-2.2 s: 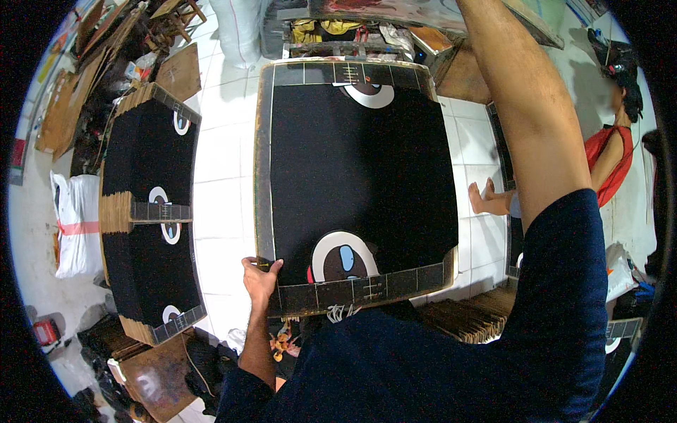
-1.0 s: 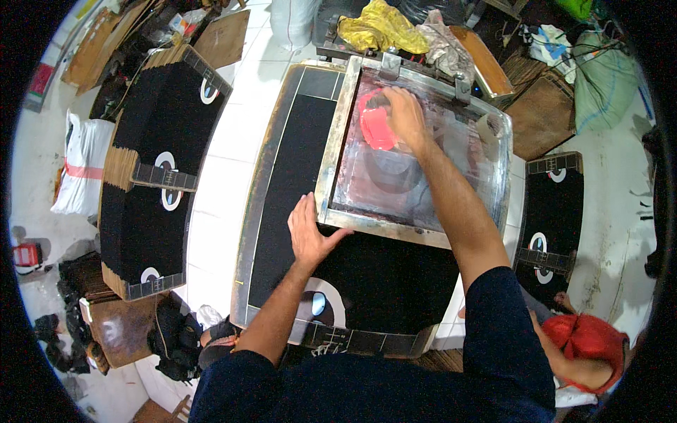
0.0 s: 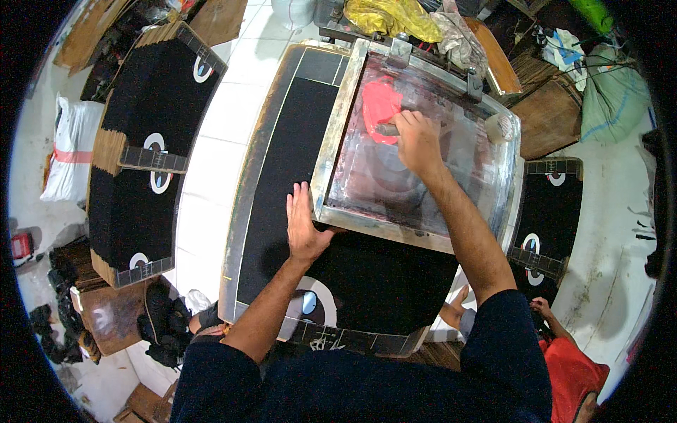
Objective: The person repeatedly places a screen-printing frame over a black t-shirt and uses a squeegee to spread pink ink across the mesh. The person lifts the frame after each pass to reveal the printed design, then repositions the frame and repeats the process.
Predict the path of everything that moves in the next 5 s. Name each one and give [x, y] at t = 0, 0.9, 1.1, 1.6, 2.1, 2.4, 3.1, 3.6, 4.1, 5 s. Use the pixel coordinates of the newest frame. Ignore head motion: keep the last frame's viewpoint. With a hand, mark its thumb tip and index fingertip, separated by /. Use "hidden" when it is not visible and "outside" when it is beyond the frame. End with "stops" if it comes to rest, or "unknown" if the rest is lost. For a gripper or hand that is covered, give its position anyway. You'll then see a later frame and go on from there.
screen-printing frame: [417, 148] [414, 145] [419, 150] [445, 164] [531, 76] [499, 55] [493, 38] [496, 28] [496, 48] [626, 175]
small squeegee: [389, 129] [392, 129] [397, 144] [466, 133] [560, 47] [588, 17] outside outside outside hidden
board with black printed shirt: hidden hidden hidden hidden hidden hidden [202, 208] [251, 283] [295, 209] [352, 223]
left hand: [341, 225]/[306, 185] [338, 226]/[306, 192] [339, 225]/[307, 191] [361, 213]/[289, 145] [231, 261]/[232, 263] [247, 275]/[249, 270] [195, 246]/[194, 247] [336, 376]/[338, 371] [200, 274]/[187, 277] [238, 274]/[227, 272]
right hand: [401, 135]/[396, 125] [402, 138]/[392, 121] [411, 158]/[401, 135] [473, 188]/[482, 162] [574, 9]/[585, 2] [575, 12]/[591, 9] unknown

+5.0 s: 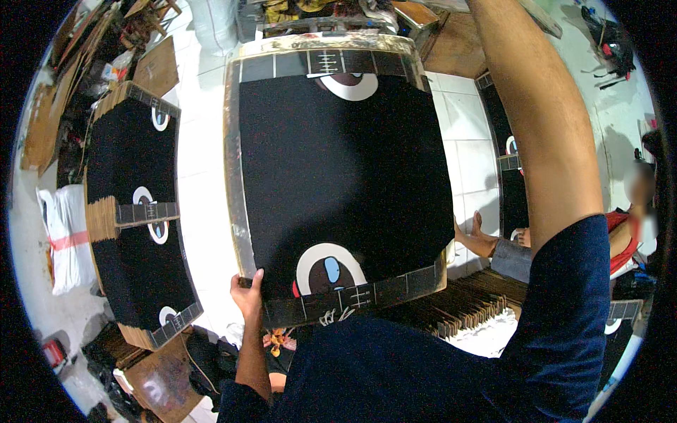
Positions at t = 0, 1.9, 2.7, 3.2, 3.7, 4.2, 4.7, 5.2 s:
screen-printing frame: [537, 15] hidden [369, 89] [361, 89] [363, 90] [357, 91] [358, 90] [365, 91]
small squeegee: hidden hidden [346, 77] [334, 79] [337, 83] [335, 70] [324, 62] [359, 108]
board with black printed shirt: [341, 180] [342, 174] [329, 186] stops
left hand: [258, 270]/[248, 274] [256, 257]/[241, 265] [301, 172]/[286, 184] [328, 184]/[285, 161] [328, 183]/[285, 162] [329, 182]/[291, 160] [329, 182]/[291, 161] [333, 176]/[291, 152]

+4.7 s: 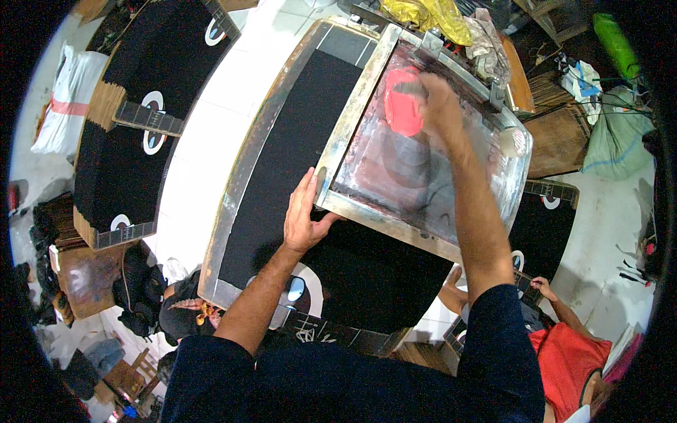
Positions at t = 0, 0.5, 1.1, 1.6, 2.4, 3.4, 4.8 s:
screen-printing frame: [425, 143] [435, 157] [541, 84] [529, 65] [529, 51] [528, 49] [566, 98]
small squeegee: [410, 88] [418, 169] [599, 58] [603, 38] [603, 26] hidden hidden
board with black printed shirt: hidden hidden hidden [261, 178] [209, 161] [282, 191] [349, 215]
left hand: [338, 212]/[315, 174] [348, 214]/[321, 168] [219, 151]/[202, 141] [231, 260]/[229, 252] [187, 198]/[184, 193] [224, 243]/[202, 234] [230, 260]/[209, 250]
right hand: [413, 98]/[416, 78] [423, 187]/[427, 167] [598, 67]/[608, 58] unknown

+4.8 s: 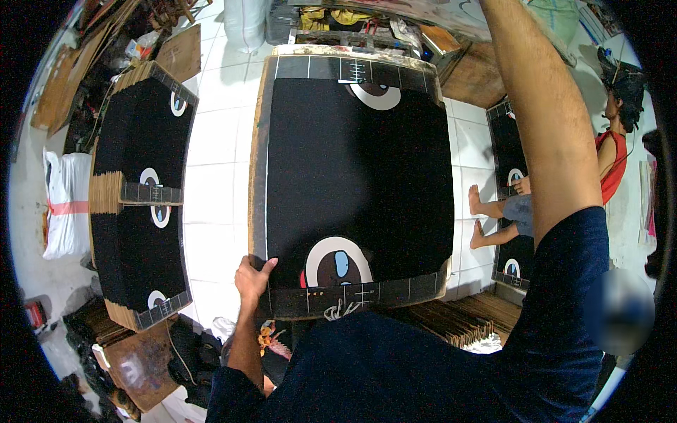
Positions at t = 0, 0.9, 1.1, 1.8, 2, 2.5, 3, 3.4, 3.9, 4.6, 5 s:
screen-printing frame: [444, 13] [443, 14] [443, 15] [390, 99] [388, 99] [386, 99] [385, 99] [381, 99] [382, 97] [407, 45] [411, 6]
small squeegee: hidden hidden hidden [362, 78] [346, 65] [345, 64] [363, 83] [358, 73] [370, 93] [426, 1] outside
board with black printed shirt: [354, 182] [357, 173] [355, 168] [346, 174] stops
left hand: [274, 258]/[252, 261] [273, 247]/[245, 246] [273, 232]/[243, 225] [330, 165]/[305, 164] [345, 181]/[307, 150] [341, 182]/[309, 151] [343, 176]/[313, 147] [341, 176]/[313, 148] [344, 175]/[314, 148] [329, 107]/[278, 74] [274, 271]/[273, 274]
right hand: outside outside outside [370, 80]/[363, 70] [357, 68]/[349, 57] [355, 68]/[348, 58] [372, 85]/[363, 75] [363, 76]/[356, 65] [381, 99]/[369, 86] [434, 11]/outside outside

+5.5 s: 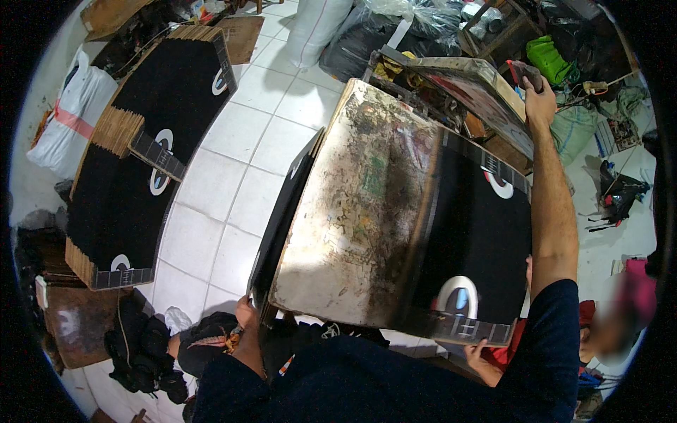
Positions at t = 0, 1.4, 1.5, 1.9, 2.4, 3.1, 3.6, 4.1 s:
screen-printing frame: [481, 97] [498, 115] [496, 111] [493, 105] [494, 114] [506, 120] [516, 124] [445, 171]
small squeegee: [526, 75] hidden hidden hidden hidden hidden hidden [463, 146]
board with black printed shirt: [284, 222] [345, 219] [342, 216] [326, 209] [386, 226] [377, 223] [387, 217] [374, 229]
left hand: [250, 297]/[246, 292] [427, 324]/[428, 303] [385, 303]/[374, 281] [207, 279]/[214, 288] [264, 255]/[263, 265] [286, 267]/[259, 256] [317, 233]/[286, 216] [356, 189]/[359, 195]
right hand: [525, 76]/[532, 72] [517, 69]/[520, 59] [517, 72]/[521, 60] [524, 70]/[528, 62] [525, 75]/[529, 72] [531, 55]/[534, 52] [527, 82]/[532, 79] [460, 146]/[463, 149]

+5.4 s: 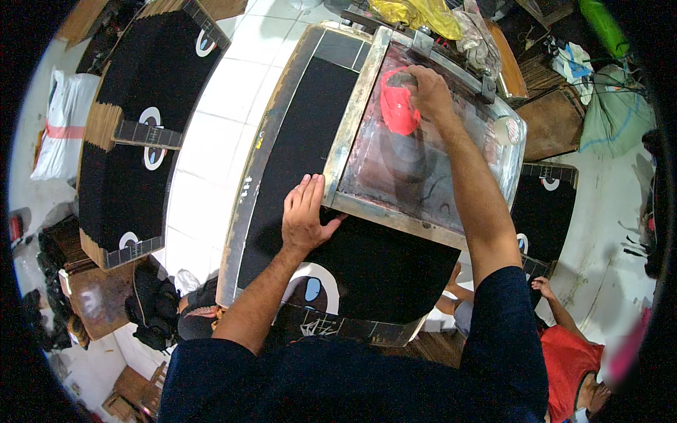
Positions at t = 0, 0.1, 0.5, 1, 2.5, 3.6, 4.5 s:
screen-printing frame: [423, 140] [424, 139] [425, 137] [426, 140] [474, 169] [514, 42] [552, 60]
small squeegee: [400, 79] [401, 87] [400, 76] [410, 115] [473, 152] [598, 35] hidden
board with black printed shirt: hidden hidden hidden hidden hidden [264, 193] [163, 220]
left hand: [338, 219]/[319, 175] [338, 219]/[319, 175] [337, 218]/[319, 175] [342, 209]/[320, 167] [382, 197]/[344, 140] [241, 266]/[237, 261] [158, 278]/[149, 268]
right hand: [409, 87]/[405, 73] [411, 97]/[407, 82] [410, 87]/[403, 71] [416, 119]/[413, 108] [469, 177]/[482, 156] [599, 40]/[608, 32] unknown

